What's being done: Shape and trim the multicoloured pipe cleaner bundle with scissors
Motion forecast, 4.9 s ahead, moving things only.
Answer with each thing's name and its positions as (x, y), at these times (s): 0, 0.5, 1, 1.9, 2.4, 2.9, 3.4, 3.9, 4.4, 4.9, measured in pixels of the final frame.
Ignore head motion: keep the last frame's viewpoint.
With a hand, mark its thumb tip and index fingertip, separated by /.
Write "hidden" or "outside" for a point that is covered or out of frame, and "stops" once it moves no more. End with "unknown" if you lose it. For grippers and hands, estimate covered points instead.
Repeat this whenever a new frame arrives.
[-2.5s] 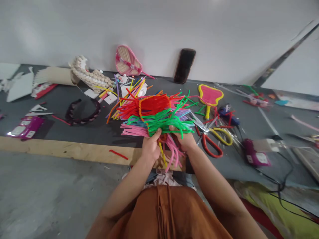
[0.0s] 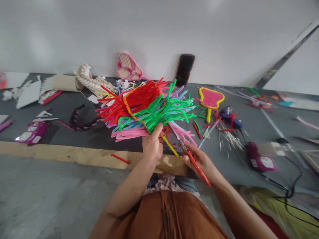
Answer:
multicoloured pipe cleaner bundle: (147, 112) (152, 113) (152, 112) (147, 113) (150, 113) (154, 114) (156, 114) (152, 108) (152, 106) (157, 111)
red and yellow handled scissors: (188, 154) (190, 154) (190, 154) (188, 153) (188, 153) (189, 153) (189, 154) (210, 146) (191, 146) (191, 146)
left hand: (164, 121)/(155, 118) (158, 117)/(157, 121) (157, 118)/(156, 122) (161, 123)/(158, 123) (164, 123)/(158, 118) (168, 126)/(163, 121) (165, 123)/(161, 123) (165, 115)/(160, 115) (164, 115)/(155, 111) (160, 117)/(163, 117)
right hand: (180, 158)/(177, 147) (182, 159)/(178, 148) (182, 159)/(179, 147) (181, 157)/(178, 147) (183, 156)/(181, 147) (183, 155)/(182, 144) (182, 154)/(182, 147) (206, 145)/(197, 141) (183, 148)/(181, 139) (182, 148)/(178, 140)

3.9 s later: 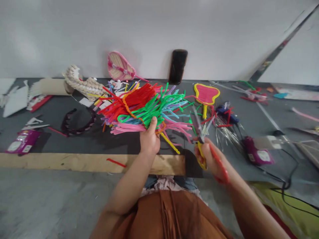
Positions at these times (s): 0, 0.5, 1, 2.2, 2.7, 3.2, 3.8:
multicoloured pipe cleaner bundle: (145, 110) (144, 107) (150, 112) (153, 126) (143, 150) (136, 147) (146, 154)
red and yellow handled scissors: (205, 146) (185, 148) (185, 147) (190, 128) (215, 154) (225, 190) (220, 219)
left hand: (158, 115)/(154, 116) (157, 116)/(149, 112) (154, 118)/(157, 117) (164, 139)/(160, 129) (128, 156)/(134, 148) (131, 104)/(129, 109) (161, 175)/(163, 155)
right hand: (202, 144)/(193, 140) (179, 148)/(177, 139) (178, 148)/(174, 140) (189, 119)/(180, 117) (209, 165)/(198, 148) (226, 204)/(205, 184) (218, 230)/(199, 209)

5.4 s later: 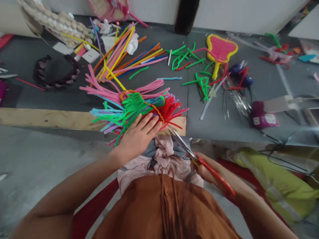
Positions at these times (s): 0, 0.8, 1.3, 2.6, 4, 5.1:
multicoloured pipe cleaner bundle: (137, 111) (134, 110) (133, 111) (136, 111) (133, 112) (131, 114)
red and yellow handled scissors: (198, 160) (229, 121) hidden hidden (204, 98) (206, 102)
left hand: (153, 134)/(162, 124) (152, 125)/(155, 128) (155, 124)/(155, 123) (155, 125)/(150, 110) (156, 131)/(146, 107) (144, 131)/(152, 119)
right hand: (199, 167)/(189, 164) (221, 128)/(224, 114) unknown

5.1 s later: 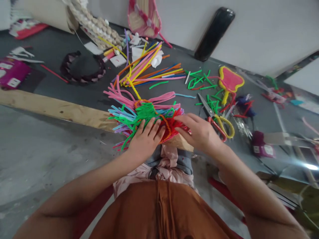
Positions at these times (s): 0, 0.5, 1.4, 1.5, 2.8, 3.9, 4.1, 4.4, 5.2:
multicoloured pipe cleaner bundle: (148, 120) (165, 73) (176, 124) (173, 122) (182, 78) (207, 53) outside (187, 78) (165, 126)
left hand: (156, 138)/(164, 128) (143, 23)/(150, 46) (180, 115)/(176, 111) (177, 109)/(172, 106) (187, 64)/(181, 58) outside (222, 101)/(205, 51) (187, 94)/(180, 86) (155, 122)/(155, 116)
right hand: (179, 126)/(175, 122) (232, 103)/(211, 96) (188, 114)/(178, 117) (193, 113)/(182, 120) (202, 101)/(199, 87) (219, 91)/(208, 98) (207, 92)/(197, 86) (181, 128)/(174, 111) (168, 130)/(160, 124)

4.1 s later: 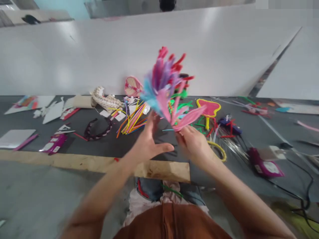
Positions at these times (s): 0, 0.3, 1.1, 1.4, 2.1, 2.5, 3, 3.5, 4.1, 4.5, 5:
multicoloured pipe cleaner bundle: (167, 90) (160, 128) (160, 162) (158, 160) (159, 164) (159, 162) (159, 161) (159, 161) (161, 162) (160, 163) (156, 163)
left hand: (175, 146)/(162, 116) (162, 139)/(160, 131) (151, 160)/(151, 154) (152, 166)/(153, 156) (159, 184)/(160, 162) (161, 186)/(161, 164) (159, 182)/(158, 164) (160, 185)/(159, 161) (159, 182)/(159, 163) (154, 176)/(154, 166) (155, 177)/(153, 166)
right hand: (175, 134)/(170, 130) (165, 164)/(157, 152) (162, 165)/(155, 161) (160, 167)/(155, 159) (147, 147)/(149, 152) (148, 152)/(150, 157) (153, 154)/(151, 153) (152, 150)/(150, 150) (158, 156)/(154, 152) (158, 169)/(154, 161) (149, 149)/(146, 151)

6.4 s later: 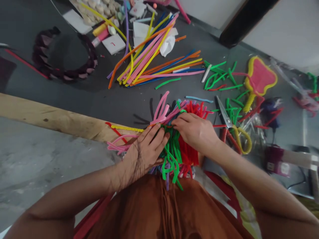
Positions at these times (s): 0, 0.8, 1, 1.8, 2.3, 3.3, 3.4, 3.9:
multicoloured pipe cleaner bundle: (173, 141) (171, 144) (170, 144) (169, 145) (180, 145) (171, 133) (170, 132) (170, 136)
left hand: (164, 156)/(168, 136) (166, 159)/(167, 135) (166, 158)/(166, 137) (157, 134)/(152, 130) (161, 138)/(148, 131) (161, 140)/(165, 135) (160, 141)/(163, 136) (160, 144)/(165, 135)
right hand: (175, 124)/(172, 125) (154, 123)/(146, 120) (156, 125)/(151, 126) (164, 130)/(156, 129) (222, 138)/(214, 131) (179, 141)/(171, 131) (177, 140)/(169, 131) (174, 137)/(166, 130)

